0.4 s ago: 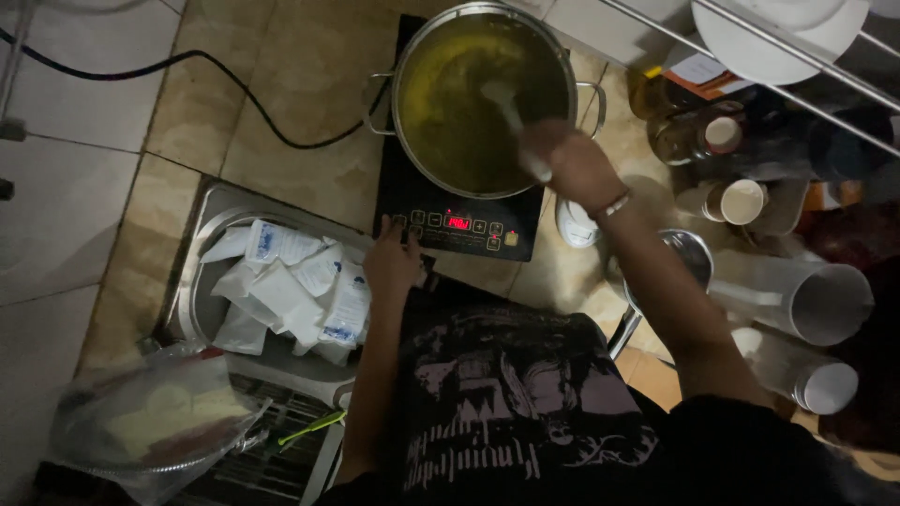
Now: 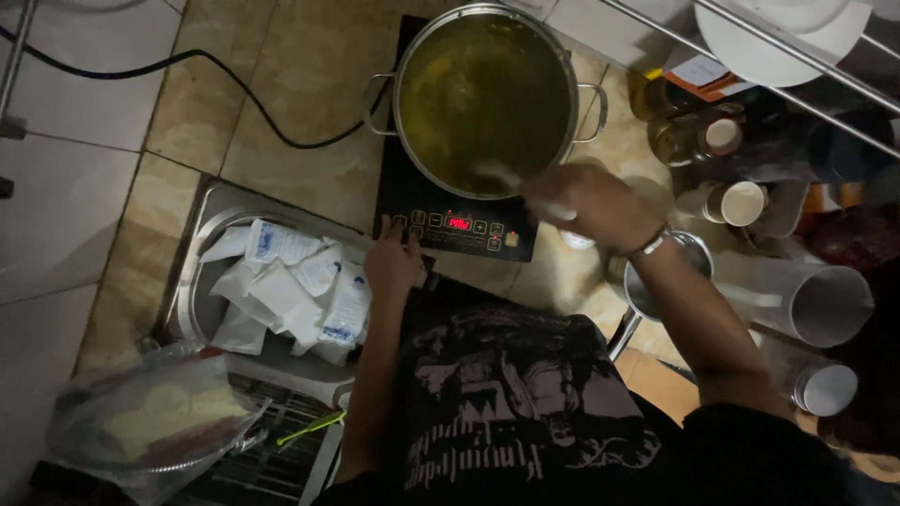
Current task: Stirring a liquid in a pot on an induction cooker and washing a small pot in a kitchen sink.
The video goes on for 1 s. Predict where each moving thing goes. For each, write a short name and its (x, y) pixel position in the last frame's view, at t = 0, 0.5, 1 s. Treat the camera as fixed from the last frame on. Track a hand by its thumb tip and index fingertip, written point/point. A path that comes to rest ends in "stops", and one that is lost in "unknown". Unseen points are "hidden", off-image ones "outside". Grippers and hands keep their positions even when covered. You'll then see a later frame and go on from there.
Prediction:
white stirring spoon: (517, 184) (497, 141) (526, 157)
right hand: (537, 210)/(523, 190) (526, 179)/(512, 155) (553, 194)/(527, 166)

